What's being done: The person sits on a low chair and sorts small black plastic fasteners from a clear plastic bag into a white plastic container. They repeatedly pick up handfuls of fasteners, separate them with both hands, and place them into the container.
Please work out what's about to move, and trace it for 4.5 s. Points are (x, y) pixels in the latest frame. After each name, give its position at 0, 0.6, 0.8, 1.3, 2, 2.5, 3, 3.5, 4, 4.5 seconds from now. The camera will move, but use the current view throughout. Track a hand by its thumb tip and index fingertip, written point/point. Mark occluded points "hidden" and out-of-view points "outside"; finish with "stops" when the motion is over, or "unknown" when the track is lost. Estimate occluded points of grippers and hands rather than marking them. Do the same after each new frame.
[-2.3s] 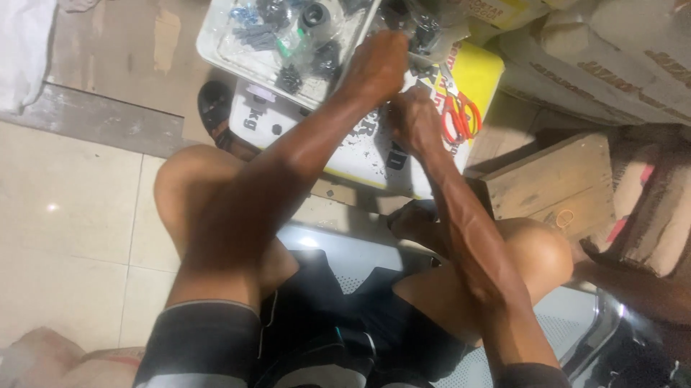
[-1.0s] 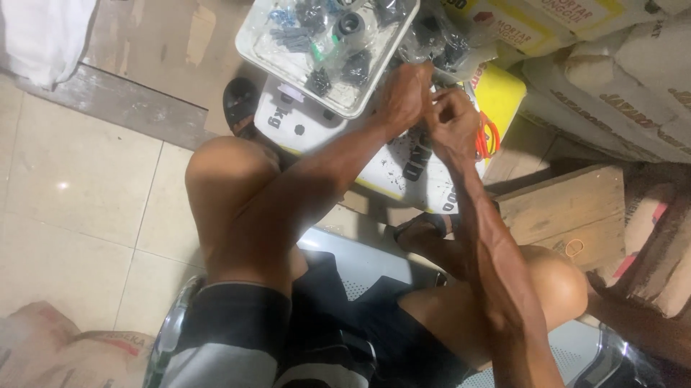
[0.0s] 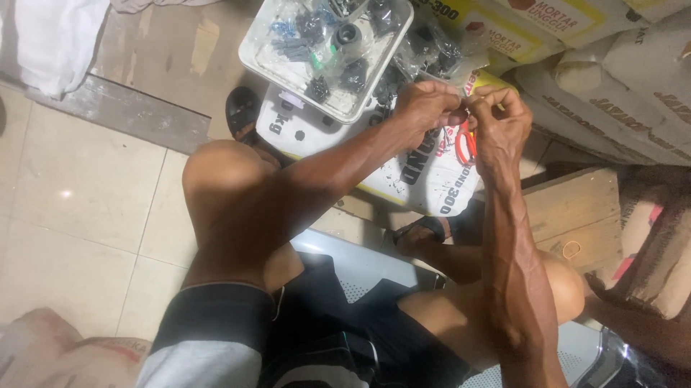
thin metal tool: hidden (468, 102) (463, 103) (459, 99) hidden hidden (440, 121) (438, 114) (435, 108) (433, 101)
small black plastic fastener: (461, 105) (458, 88) (459, 87) (461, 90) hidden hidden hidden hidden hidden hidden
left hand: (456, 102)/(456, 93) (453, 90)/(453, 85) (453, 89)/(453, 83) (455, 91)/(457, 92) (411, 85)/(421, 83) (413, 90)/(413, 96) (420, 87)/(425, 79) (430, 81)/(424, 83) (433, 84)/(433, 83) (425, 88)/(437, 91)
right hand: (474, 99)/(481, 111) (476, 104)/(486, 108) (471, 104)/(481, 107) (456, 94)/(468, 94) (425, 135)/(419, 134) (423, 143)/(413, 141) (448, 126)/(440, 121) (441, 98)/(444, 95) (441, 100)/(443, 100) (433, 108)/(441, 88)

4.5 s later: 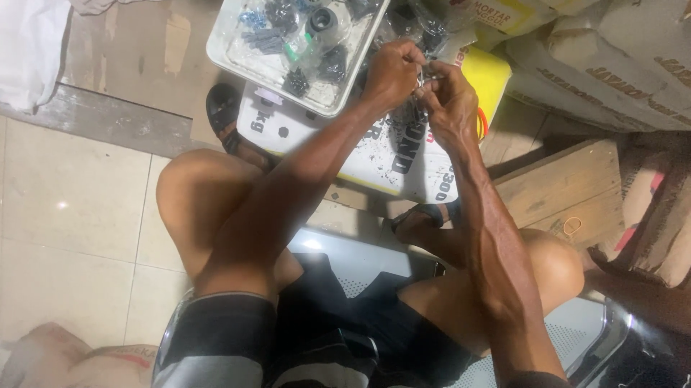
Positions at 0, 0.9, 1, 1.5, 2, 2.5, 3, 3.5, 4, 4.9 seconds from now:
thin metal tool: (420, 82) hidden hidden hidden hidden (417, 104) (418, 106) (422, 97) hidden hidden
left hand: (411, 68)/(424, 70) (404, 73)/(405, 86) (406, 80)/(402, 100) (402, 70)/(410, 85) (385, 84)/(398, 90) (402, 89)/(411, 83) (408, 91)/(411, 89) (411, 95)/(415, 98) (433, 87)/(423, 92) (393, 86)/(398, 86)
right hand: (421, 90)/(427, 68) (437, 116)/(427, 111) (437, 120)/(429, 116) (413, 117)/(408, 125) (417, 128)/(412, 131) (429, 106)/(423, 109) (427, 110)/(421, 111) (433, 101)/(425, 103) (436, 89)/(429, 95) (409, 117)/(402, 121)

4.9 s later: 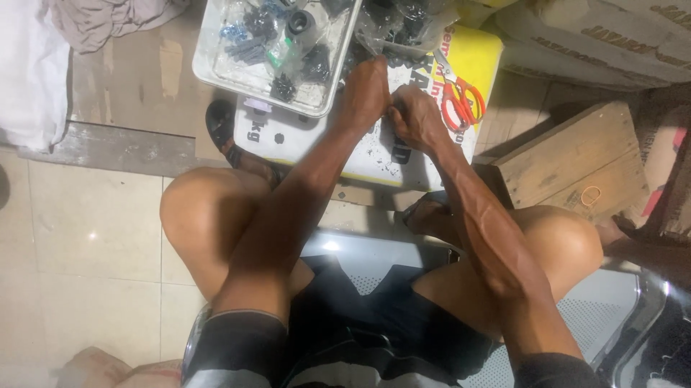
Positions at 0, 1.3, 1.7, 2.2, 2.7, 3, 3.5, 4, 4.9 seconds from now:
thin metal tool: hidden hidden hidden (446, 71) (424, 68) (425, 68) hidden hidden hidden
left hand: (378, 77)/(384, 76) (399, 62)/(402, 73) (407, 60)/(416, 60) (402, 64)/(405, 58) (417, 53)/(415, 46) (416, 53)/(417, 54) (412, 65)/(417, 75) (388, 95)/(392, 85) (389, 67)/(388, 87)
right hand: (398, 106)/(392, 111) (407, 133)/(403, 135) (437, 107)/(426, 105) (452, 88)/(458, 71) (438, 72)/(435, 71) (437, 74)/(435, 74) (430, 76)/(434, 62) (410, 112)/(400, 106) (414, 100)/(415, 105)

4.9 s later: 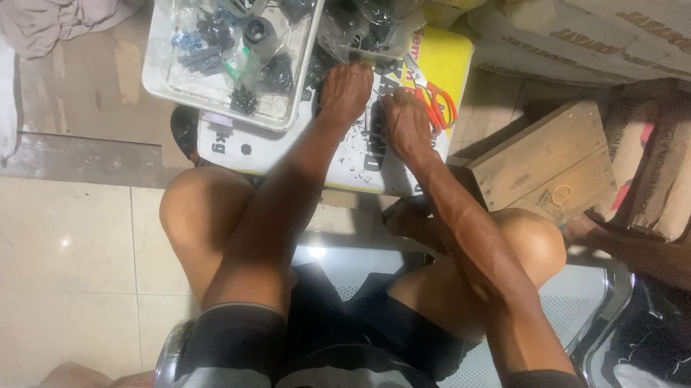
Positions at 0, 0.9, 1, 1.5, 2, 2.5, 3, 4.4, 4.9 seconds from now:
thin metal tool: hidden hidden hidden hidden (377, 90) (382, 92) (386, 93) (403, 55) (393, 59)
small black plastic fastener: hidden (369, 69) (370, 70) (383, 75) (381, 82) (377, 86) hidden hidden hidden
left hand: (362, 67)/(361, 87) (368, 72)/(368, 66) (369, 70)/(368, 65) (372, 76)/(382, 78) (366, 80)/(376, 81) (376, 78)/(380, 75) (352, 64)/(341, 72) (369, 51)/(366, 48) (375, 44)/(374, 35)
right hand: (388, 101)/(389, 107) (389, 79)/(387, 88) (387, 79)/(384, 87) (390, 78)/(388, 88) (376, 98)/(381, 94) (377, 100)/(379, 95) (386, 122)/(384, 120) (402, 71)/(405, 77) (396, 74)/(398, 81)

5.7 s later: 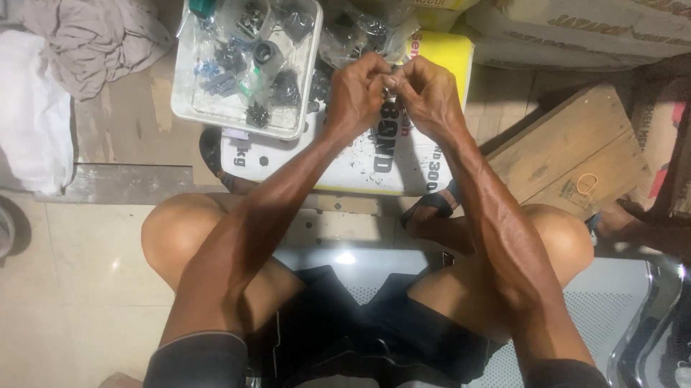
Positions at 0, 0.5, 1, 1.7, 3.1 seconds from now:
left hand: (377, 77)/(390, 77) (349, 79)/(357, 86) (356, 78)/(356, 99) (350, 77)/(353, 71) (364, 81)/(365, 87)
right hand: (390, 77)/(395, 84) (372, 124)/(371, 126) (426, 109)/(418, 116) (409, 109)/(404, 115) (382, 103)/(379, 99)

